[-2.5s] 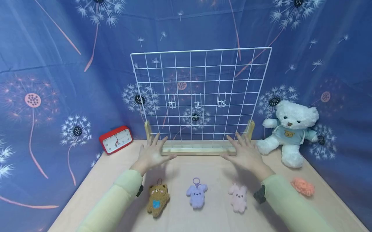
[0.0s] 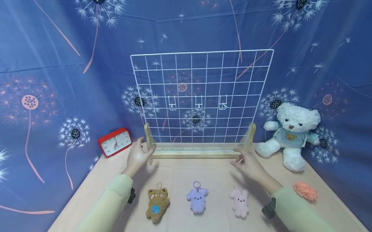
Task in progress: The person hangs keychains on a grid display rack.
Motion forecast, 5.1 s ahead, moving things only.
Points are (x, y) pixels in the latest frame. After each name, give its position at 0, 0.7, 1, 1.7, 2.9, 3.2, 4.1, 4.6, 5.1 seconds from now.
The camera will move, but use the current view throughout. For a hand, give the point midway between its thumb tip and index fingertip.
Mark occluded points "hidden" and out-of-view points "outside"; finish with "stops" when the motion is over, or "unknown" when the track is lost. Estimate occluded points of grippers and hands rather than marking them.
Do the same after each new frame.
pink plush bunny keychain: (240, 202) (240, 202) (240, 202) (240, 202) (240, 202) (239, 199) (229, 177) (226, 168) (225, 161)
right hand: (237, 156) (240, 171) (240, 178) (240, 181) (238, 177) (238, 172) (233, 156) (232, 151) (230, 142)

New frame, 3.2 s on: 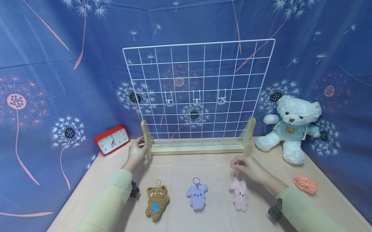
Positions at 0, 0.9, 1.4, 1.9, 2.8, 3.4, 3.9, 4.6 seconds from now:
pink plush bunny keychain: (239, 195) (229, 173) (226, 165) (224, 157) (222, 140) (224, 131) (223, 124) (221, 119)
right hand: (237, 168) (233, 153) (232, 147) (230, 138) (229, 121) (232, 107) (231, 99) (229, 96)

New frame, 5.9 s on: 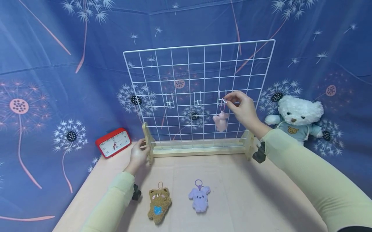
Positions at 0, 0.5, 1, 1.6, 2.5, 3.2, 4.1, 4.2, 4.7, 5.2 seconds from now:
right hand: (230, 99) (233, 104) (231, 114) (212, 136) (198, 167) (200, 181) (201, 185) stops

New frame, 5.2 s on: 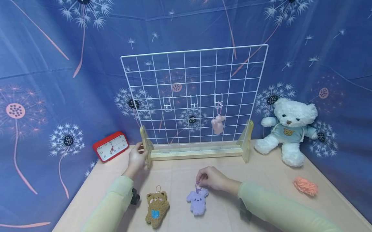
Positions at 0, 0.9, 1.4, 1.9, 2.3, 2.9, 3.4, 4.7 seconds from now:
purple plush puppy keychain: (198, 202) (196, 191) (195, 181) (196, 172) (196, 164) (194, 150) (193, 141) (193, 126)
right hand: (202, 186) (200, 173) (198, 166) (199, 157) (200, 149) (199, 134) (198, 124) (199, 106)

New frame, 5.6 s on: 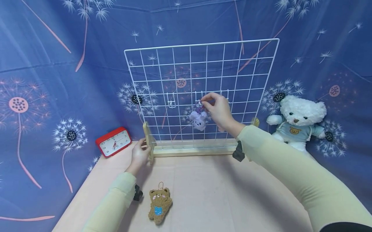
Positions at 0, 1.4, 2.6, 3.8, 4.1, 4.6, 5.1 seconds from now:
right hand: (206, 101) (210, 109) (187, 151) (167, 184) (164, 185) (164, 188) (167, 185)

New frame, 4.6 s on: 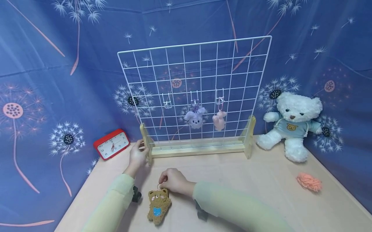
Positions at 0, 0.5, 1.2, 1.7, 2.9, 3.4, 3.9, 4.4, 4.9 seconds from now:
brown plush bear keychain: (159, 206) (159, 206) (159, 206) (159, 207) (164, 190) (163, 182) (163, 168) (164, 160) (165, 152)
right hand: (162, 188) (165, 186) (164, 183) (161, 182) (158, 166) (158, 161) (159, 153) (161, 144) (162, 133)

